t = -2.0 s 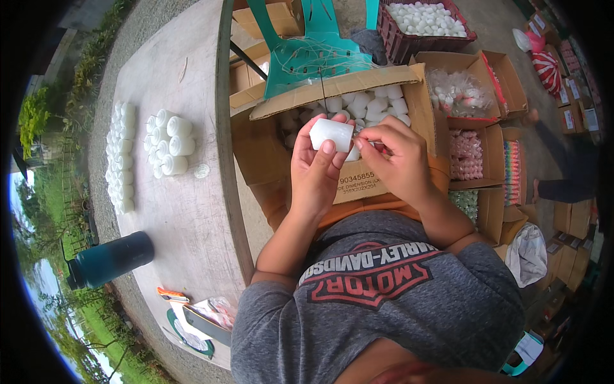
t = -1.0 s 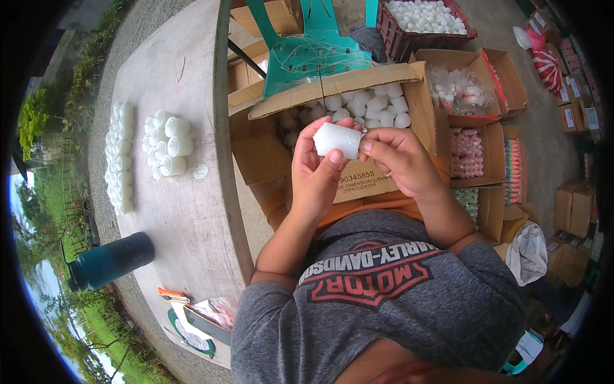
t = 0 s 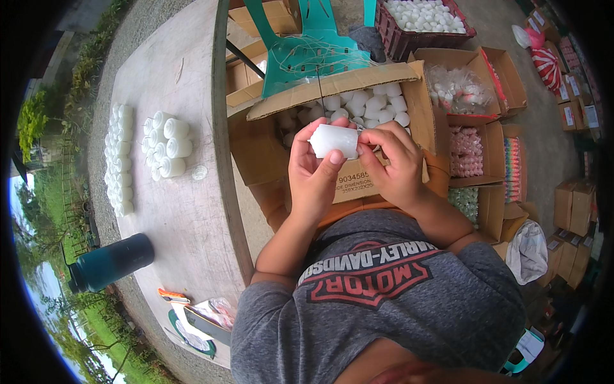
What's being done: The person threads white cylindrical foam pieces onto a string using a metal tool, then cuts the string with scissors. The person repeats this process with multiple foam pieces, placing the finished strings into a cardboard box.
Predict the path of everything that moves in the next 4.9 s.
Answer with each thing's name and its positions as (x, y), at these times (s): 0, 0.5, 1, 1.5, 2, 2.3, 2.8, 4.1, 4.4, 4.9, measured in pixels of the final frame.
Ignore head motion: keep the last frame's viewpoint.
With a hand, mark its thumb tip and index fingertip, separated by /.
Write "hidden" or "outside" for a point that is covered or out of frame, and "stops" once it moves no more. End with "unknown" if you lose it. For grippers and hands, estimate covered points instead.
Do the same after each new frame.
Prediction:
white cylindrical piece: (335, 141) (333, 143) (348, 149) (376, 176) (357, 174) (359, 159) (356, 162) (363, 158) (366, 158) (353, 156)
white string: (369, 146) (361, 137) (387, 140) (481, 159) (397, 105) (396, 86) (396, 88) (365, 136) stops
left hand: (337, 149)/(323, 118) (351, 156)/(334, 125) (353, 153)/(349, 130) (377, 170)/(377, 164) (362, 161)/(362, 157) (356, 147)/(360, 143) (356, 146)/(357, 146) (358, 146)/(363, 147) (361, 147)/(360, 145) (361, 148)/(361, 142)
right hand: (359, 147)/(364, 138) (363, 146)/(364, 128) (417, 125)/(404, 128) (588, 210)/(580, 201) (381, 156)/(376, 154) (384, 128)/(383, 128) (373, 138)/(374, 135) (369, 146)/(369, 140) (372, 148)/(373, 143) (369, 139)/(366, 143)

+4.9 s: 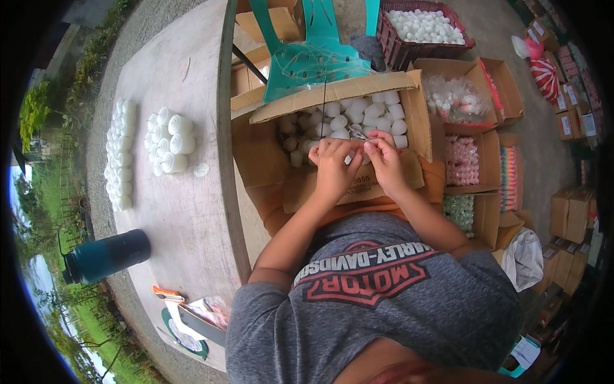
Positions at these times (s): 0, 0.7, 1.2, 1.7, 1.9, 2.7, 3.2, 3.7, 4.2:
white cylindrical piece: (353, 156) hidden hidden (381, 159) (380, 160) (370, 151) stops
white string: (365, 140) (383, 156) (384, 150) (423, 152) (425, 144) (426, 139) (390, 150) (385, 152) (384, 136)
left hand: (360, 153)/(359, 147) (363, 152)/(365, 148) (367, 154)/(368, 150) (379, 161)/(381, 158) (380, 164)/(380, 159) (345, 112)/(338, 104) (334, 129)/(358, 124) (331, 135)/(343, 119) (335, 137)/(337, 122)
right hand: (367, 144)/(365, 148) (388, 157)/(392, 157) (414, 160)/(401, 154) (440, 151)/(429, 146) (437, 155)/(420, 136) (434, 154)/(433, 146) (392, 161)/(394, 150) (380, 156)/(382, 147) (378, 145)/(380, 135)

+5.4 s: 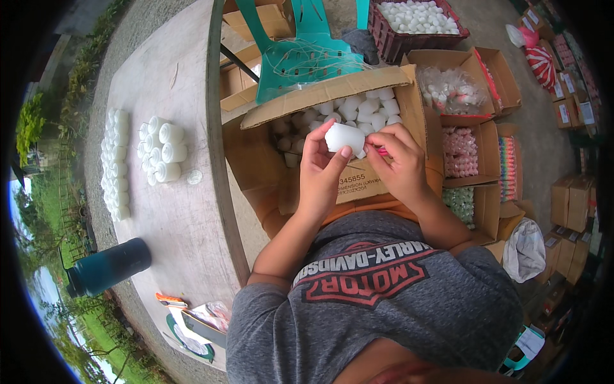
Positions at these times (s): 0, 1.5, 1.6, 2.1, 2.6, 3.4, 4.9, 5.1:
white cylindrical piece: (344, 139) (236, 130) (233, 132) (229, 131) (247, 126) (329, 137) (271, 126) (295, 128)
white string: (376, 148) (406, 166) (406, 166) (406, 166) (406, 166) (355, 172) (345, 199) (346, 165)
long thin metal rod: hidden (311, 160) (312, 160) (318, 157) (328, 159) (428, 189) hidden hidden
left hand: (348, 148)/(333, 121) (224, 135)/(238, 122) (220, 137)/(234, 124) (217, 137)/(232, 122) (233, 133)/(248, 117) (313, 134)/(332, 130) (251, 132)/(277, 116) (276, 130)/(301, 119)
right hand: (368, 147)/(370, 139) (347, 171)/(346, 166) (347, 174)/(346, 167) (376, 182)/(386, 178) (367, 170)/(365, 164) (363, 162)/(361, 154) (351, 183)/(355, 180) (366, 159)/(367, 151)

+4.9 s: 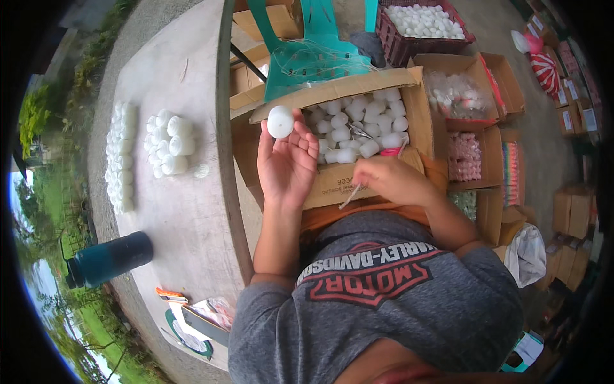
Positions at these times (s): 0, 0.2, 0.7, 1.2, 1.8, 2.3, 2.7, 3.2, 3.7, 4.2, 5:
white cylindrical piece: (280, 122) (304, 125) (326, 129) (329, 130) (333, 131) (336, 133) (341, 137) (344, 137) (349, 140) (351, 140) (375, 147)
white string: (352, 195) (356, 158) (356, 139) (358, 138) (367, 139) (377, 145) (379, 148) (379, 150) (376, 147) (377, 148) (415, 161)
left hand: (261, 127)/(286, 113) (285, 126)/(310, 117) (308, 128)/(330, 123) (313, 130)/(330, 123) (324, 135)/(327, 124) (330, 138)/(328, 125) (336, 142)/(331, 125) (337, 140)/(335, 129) (351, 150)/(335, 126) (357, 153)/(335, 126) (372, 164)/(371, 157)
right hand: (358, 182)/(361, 178) (373, 157)/(374, 148) (369, 149)/(373, 142) (368, 147)/(373, 140) (364, 144)/(367, 135) (369, 146)/(371, 136) (368, 149)/(372, 140) (368, 148)/(371, 139) (370, 148)/(373, 142) (366, 151)/(367, 141) (453, 184)/(447, 165)

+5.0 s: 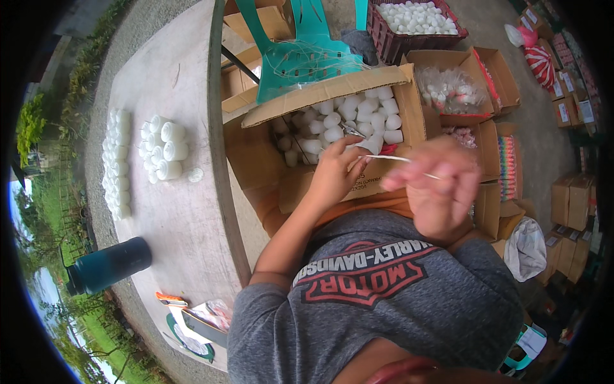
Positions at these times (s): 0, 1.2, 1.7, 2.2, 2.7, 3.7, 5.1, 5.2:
white cylindrical piece: (369, 146) (356, 158) (356, 160) (360, 154) hidden hidden (369, 154) (369, 153)
white string: (401, 160) (356, 141) (361, 145) (366, 146) (355, 146) (357, 147) (368, 144) (368, 144)
left hand: (367, 163)/(365, 156) (352, 153)/(352, 151) (355, 155)/(356, 154) (358, 152)/(360, 146) (352, 150)/(349, 140) (353, 147)/(354, 147) (360, 150)/(364, 145) (360, 150)/(364, 145)
right hand: (446, 183)/(439, 163) (367, 147)/(364, 141) (364, 156)/(365, 152) (368, 154)/(371, 151) (365, 151)/(366, 145) (362, 152)/(366, 149) (387, 140)/(377, 149) (389, 140)/(378, 149)

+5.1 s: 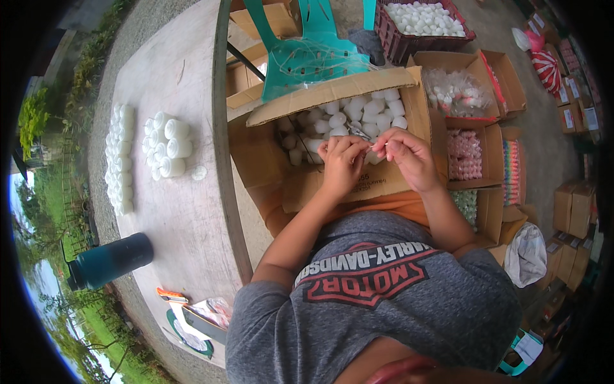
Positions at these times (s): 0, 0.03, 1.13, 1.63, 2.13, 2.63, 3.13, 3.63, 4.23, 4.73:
white cylindrical piece: (373, 156) (373, 156) (390, 136) hidden hidden hidden hidden hidden hidden hidden
white cylindrical piece: hidden hidden hidden (335, 126) (339, 132) (338, 133) (344, 136) (341, 132) stops
white string: (372, 146) (372, 146) (376, 171) (361, 143) (355, 142) (359, 143) (372, 151) (368, 141) (370, 145) (364, 142)
left hand: (363, 152)/(368, 146) (363, 151)/(368, 146) (342, 104)/(329, 91) (320, 120)/(335, 120) (324, 129)/(334, 120) (327, 132)/(329, 119) (333, 136)/(336, 121) (329, 132)/(337, 121) (333, 134)/(337, 122) (331, 133)/(331, 121)
right hand: (392, 143)/(381, 152) (393, 143)/(382, 152) (389, 171)/(388, 163) (373, 152)/(376, 145) (366, 149)/(369, 146) (369, 148)/(371, 146) (364, 149)/(368, 143) stops

